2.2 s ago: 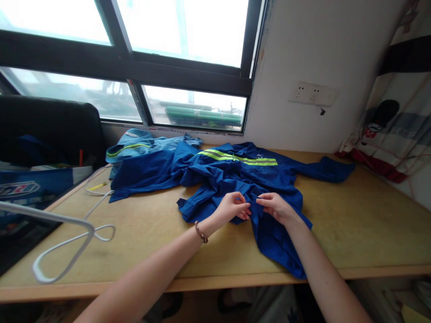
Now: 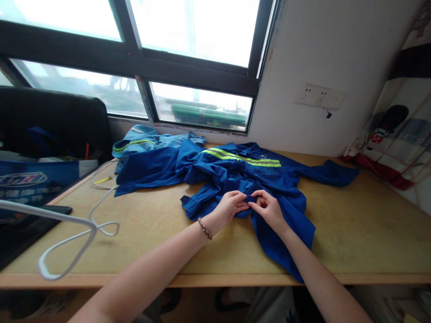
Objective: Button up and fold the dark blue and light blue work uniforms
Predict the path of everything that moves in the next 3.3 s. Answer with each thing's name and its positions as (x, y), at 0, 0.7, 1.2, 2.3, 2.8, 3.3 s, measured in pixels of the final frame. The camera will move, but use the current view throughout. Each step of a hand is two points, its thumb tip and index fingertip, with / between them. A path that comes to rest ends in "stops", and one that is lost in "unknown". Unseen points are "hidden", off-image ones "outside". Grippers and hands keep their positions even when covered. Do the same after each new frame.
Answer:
dark blue work jacket: (244, 183) (243, 183) (245, 187) hidden hidden (263, 232)
left hand: (248, 197)/(245, 198) (249, 201)/(247, 194) (245, 206)/(245, 196) unknown
right hand: (250, 203)/(252, 198) (249, 205)/(249, 188) (262, 225)/(262, 200) unknown

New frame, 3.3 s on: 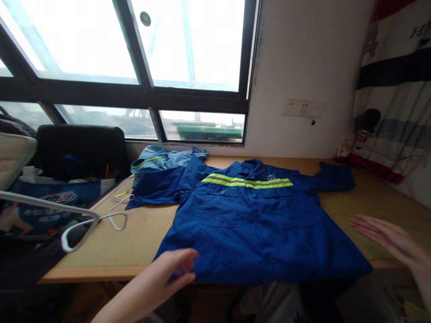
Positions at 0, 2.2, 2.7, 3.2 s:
left hand: (191, 276)/(197, 257) (219, 183)/(211, 175) (219, 184)/(211, 175) (219, 176)/(221, 176)

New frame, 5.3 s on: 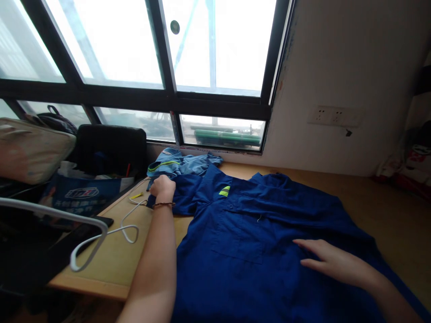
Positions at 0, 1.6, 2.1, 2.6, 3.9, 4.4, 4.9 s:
dark blue work jacket: (259, 242) (276, 247) (279, 245) (278, 245) (274, 224) (280, 214) (282, 263)
right hand: (305, 263)/(295, 242) (350, 206)/(342, 212) (361, 199)/(361, 197) (333, 209)/(335, 203) (337, 168)/(342, 169) (381, 185)/(378, 179) (402, 296)/(387, 250)

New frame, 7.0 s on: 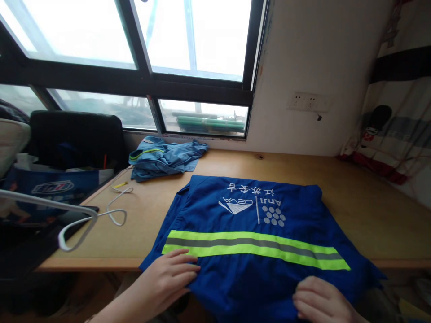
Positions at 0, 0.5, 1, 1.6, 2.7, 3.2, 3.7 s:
dark blue work jacket: (256, 242) (260, 239) (260, 232) (259, 228) (317, 197) (350, 197) (338, 183)
left hand: (189, 280)/(198, 278) (222, 239)/(231, 224) (230, 258)/(234, 228) (188, 250)/(197, 228) (218, 183)/(224, 180) (221, 185)/(224, 188) (215, 181)/(217, 183)

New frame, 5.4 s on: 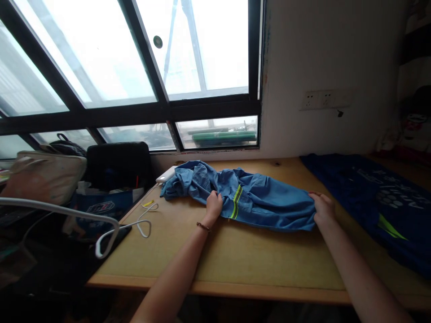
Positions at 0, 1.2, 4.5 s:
light blue work shirt: (242, 197) (246, 186) (250, 242)
left hand: (220, 194)/(220, 196) (240, 202)/(246, 190) (194, 282)/(195, 298)
right hand: (310, 193)/(312, 193) (282, 161)/(284, 167) (328, 284)/(312, 264)

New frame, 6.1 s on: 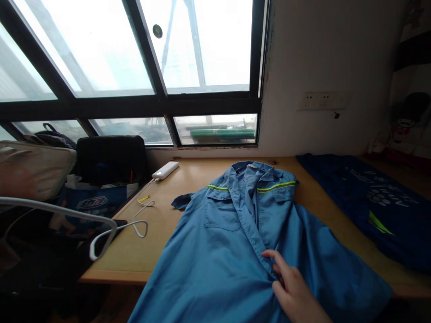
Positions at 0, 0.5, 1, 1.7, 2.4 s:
light blue work shirt: (249, 242) (253, 234) (251, 237) (243, 232) (244, 233)
right hand: (273, 282)/(262, 254) (301, 186)/(300, 179) unknown

